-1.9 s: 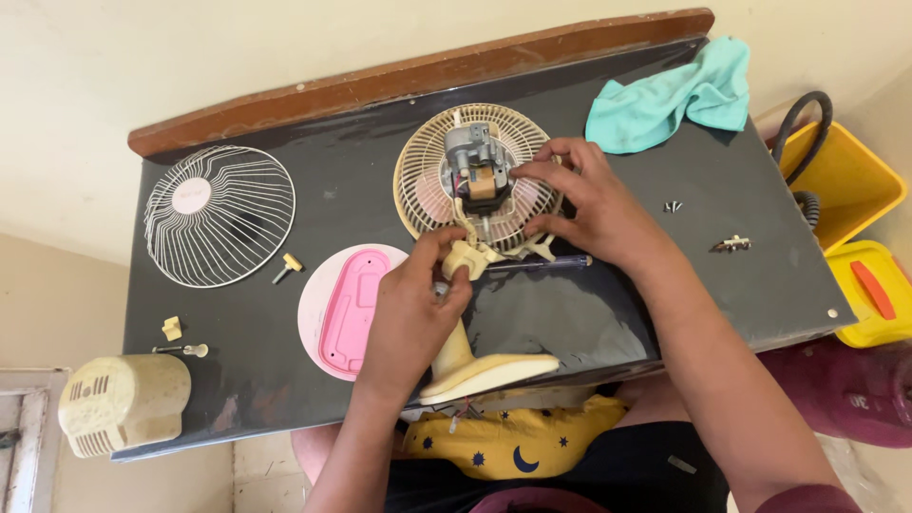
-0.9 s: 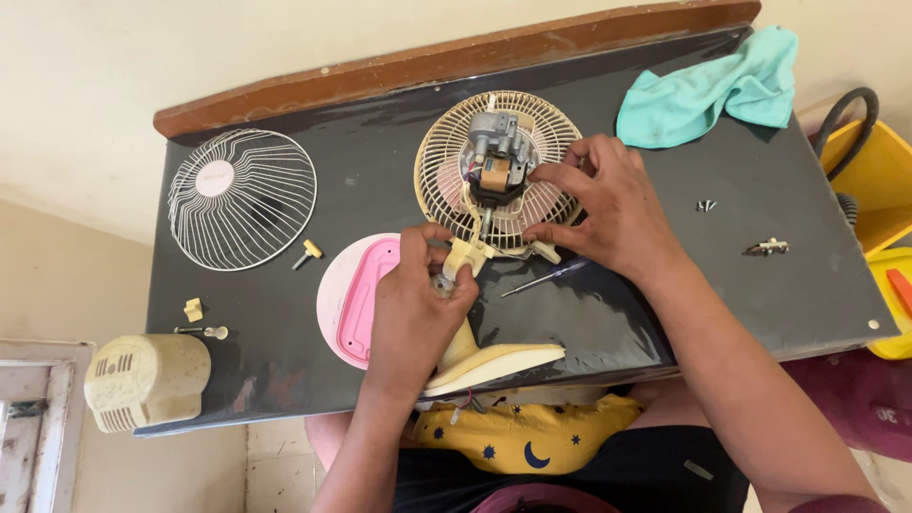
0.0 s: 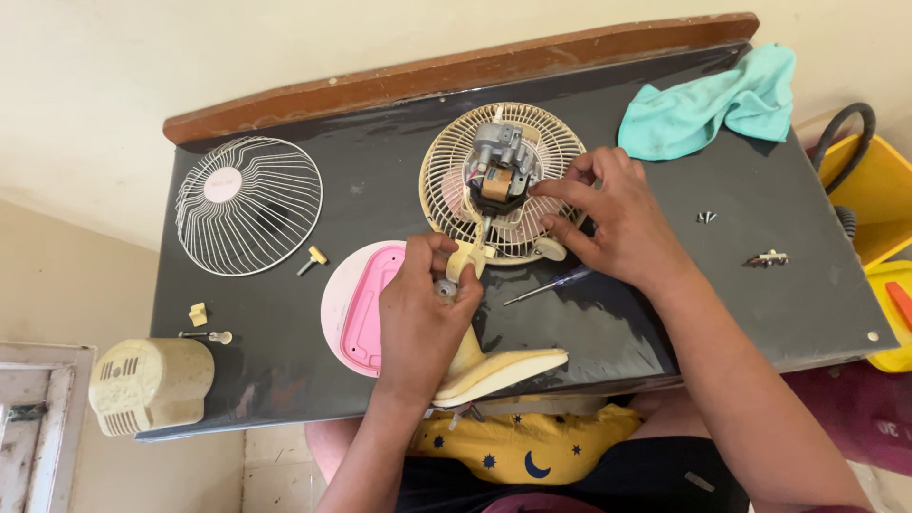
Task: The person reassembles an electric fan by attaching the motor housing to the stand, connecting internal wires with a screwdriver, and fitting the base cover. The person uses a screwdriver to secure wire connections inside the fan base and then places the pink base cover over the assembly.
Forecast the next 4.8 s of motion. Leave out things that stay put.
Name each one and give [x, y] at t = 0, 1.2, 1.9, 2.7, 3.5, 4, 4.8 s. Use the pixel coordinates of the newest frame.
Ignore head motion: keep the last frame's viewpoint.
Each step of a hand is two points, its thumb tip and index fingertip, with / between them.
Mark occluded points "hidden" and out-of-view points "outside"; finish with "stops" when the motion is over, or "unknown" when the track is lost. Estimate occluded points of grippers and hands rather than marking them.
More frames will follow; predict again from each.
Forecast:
small cream oscillation gear: [550, 248] [567, 243] [567, 225] [573, 206] [573, 199] [573, 192] [538, 185]
left hand: [471, 273]/[446, 247] [473, 270]/[452, 253] [506, 286]/[469, 253] [516, 272]/[487, 250] [489, 241]/[454, 205] [488, 191]/[475, 132] [490, 219]/[472, 135]
right hand: [545, 224]/[537, 193] [574, 252]/[533, 190] [555, 246]/[536, 192] [554, 242]/[542, 194] [555, 228]/[543, 191] [574, 203]/[556, 177] [558, 196]/[555, 178]

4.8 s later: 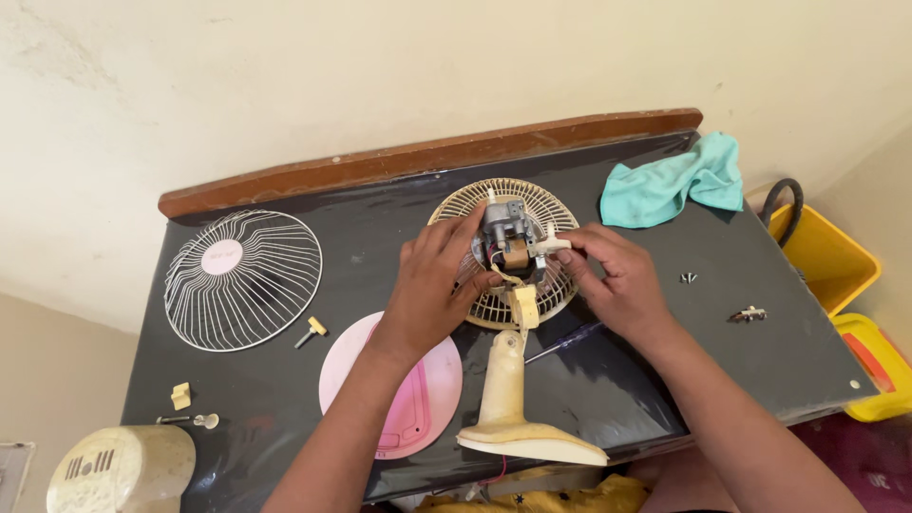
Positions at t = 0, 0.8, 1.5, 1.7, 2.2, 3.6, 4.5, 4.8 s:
small cream oscillation gear: [550, 245] [538, 252] [534, 261] [535, 259] [532, 259] [522, 252] stops
left hand: [500, 278]/[481, 202] [517, 318]/[487, 230] [508, 335]/[514, 306] [506, 330]/[512, 303] [512, 324]/[513, 304] [507, 269]/[481, 241] [512, 271]/[490, 202] [517, 270]/[489, 202]
right hand: [562, 254]/[557, 238] [546, 265]/[543, 244] [542, 271]/[538, 253] [543, 269]/[539, 252] [540, 270]/[536, 252] [534, 261]/[541, 244] [529, 264]/[531, 203] [530, 261]/[531, 203]

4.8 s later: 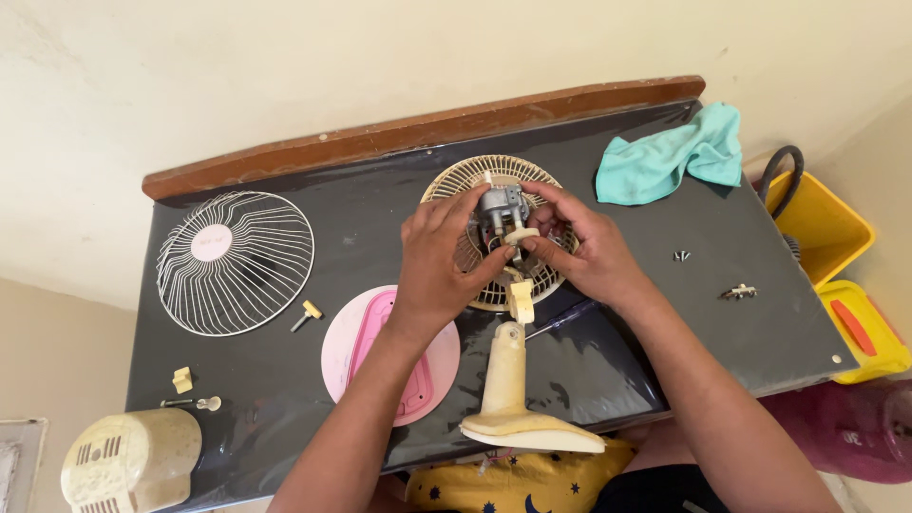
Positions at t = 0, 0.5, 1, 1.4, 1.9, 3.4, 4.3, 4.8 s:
right hand: [525, 244]/[526, 184] [523, 244]/[518, 181] [522, 241]/[518, 179] [523, 240]/[517, 180] [522, 247]/[519, 184] [533, 245]/[536, 228] [536, 239]/[530, 191] [539, 240]/[523, 187]

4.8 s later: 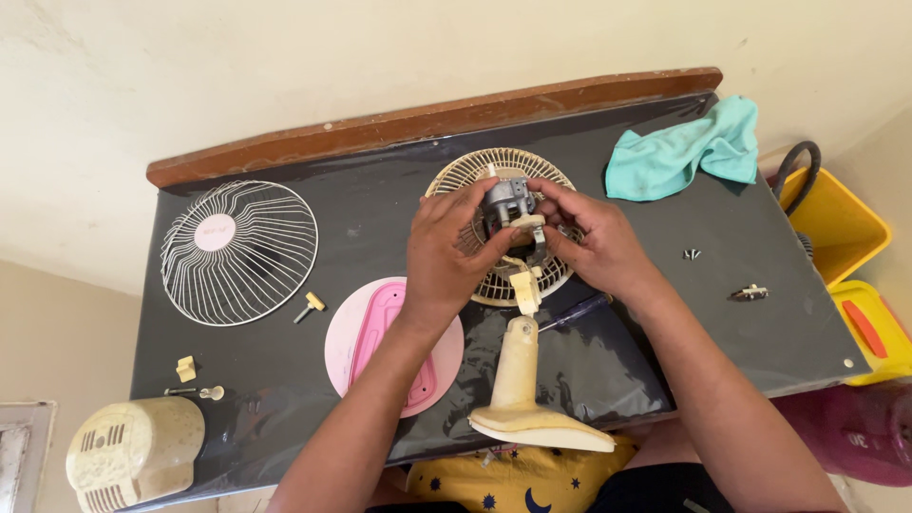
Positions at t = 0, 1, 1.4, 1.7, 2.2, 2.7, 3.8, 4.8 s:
right hand: [546, 236]/[530, 182] [555, 243]/[530, 182] [540, 236]/[532, 184] [542, 239]/[540, 188] [545, 254]/[548, 219] [545, 253]/[548, 209] [541, 260]/[536, 204] [545, 261]/[538, 206]

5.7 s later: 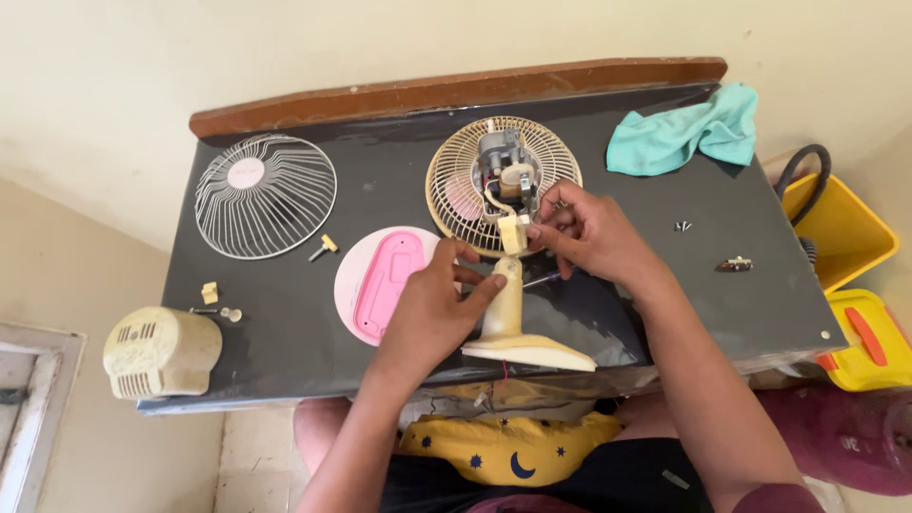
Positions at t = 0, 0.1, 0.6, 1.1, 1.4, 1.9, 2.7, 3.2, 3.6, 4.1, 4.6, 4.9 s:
left hand: [501, 279]/[474, 258] [508, 284]/[479, 254] [520, 286]/[480, 243] [511, 274]/[465, 231] [504, 270]/[482, 237] [502, 267]/[497, 256] [507, 263]/[492, 247] [496, 254]/[502, 247] [489, 260]/[472, 188] [498, 251]/[480, 170] stops
right hand: [532, 232]/[546, 220] [530, 232]/[546, 224] [522, 235]/[538, 219] [519, 241]/[538, 223] [522, 237]/[538, 223] [521, 239]/[523, 232] [540, 230]/[542, 199] [526, 255]/[538, 198] stops

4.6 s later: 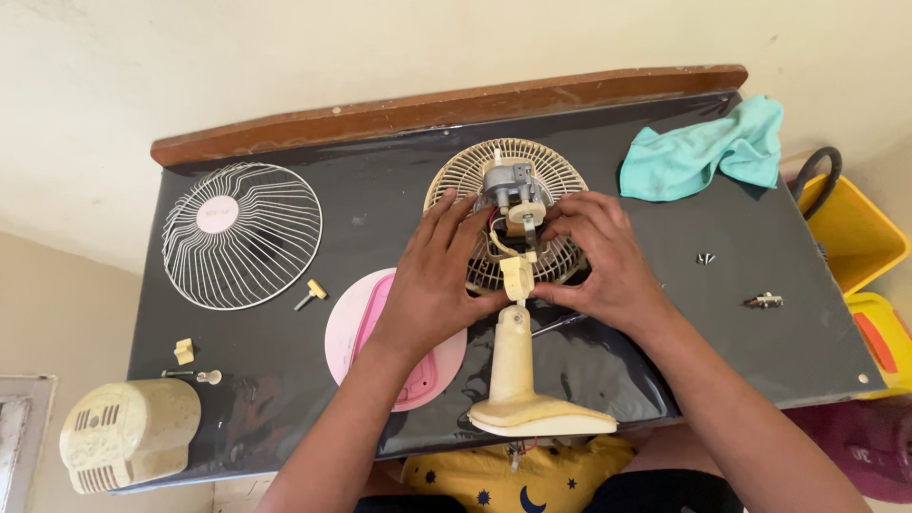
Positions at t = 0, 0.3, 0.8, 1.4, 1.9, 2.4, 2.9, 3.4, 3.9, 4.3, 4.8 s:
fan motor head with cream rear grille: [509, 205] [510, 206] [513, 212] [518, 214] [524, 215] [526, 216] [529, 213] [535, 203] [529, 204] stops
cream plastic fan stand: [513, 379] [515, 377] [517, 376] [511, 365] [522, 364] [512, 356] [500, 350] [496, 337] [494, 332] [498, 331] [507, 327]
left hand: [513, 295]/[485, 206] [514, 296]/[488, 206] [510, 335]/[490, 316] [511, 331]/[506, 331] [529, 324]/[518, 324] [534, 311]/[510, 303] [527, 315]/[502, 289] [519, 293]/[499, 267] [507, 285]/[500, 267] [512, 282]/[496, 246] [514, 287]/[502, 256]
right hand: [536, 292]/[551, 235] [534, 294]/[550, 235] [535, 294]/[547, 247] [539, 288]/[549, 250] [541, 286]/[550, 251] [542, 303]/[552, 252] [530, 286]/[552, 252] [530, 270]/[555, 235] stops

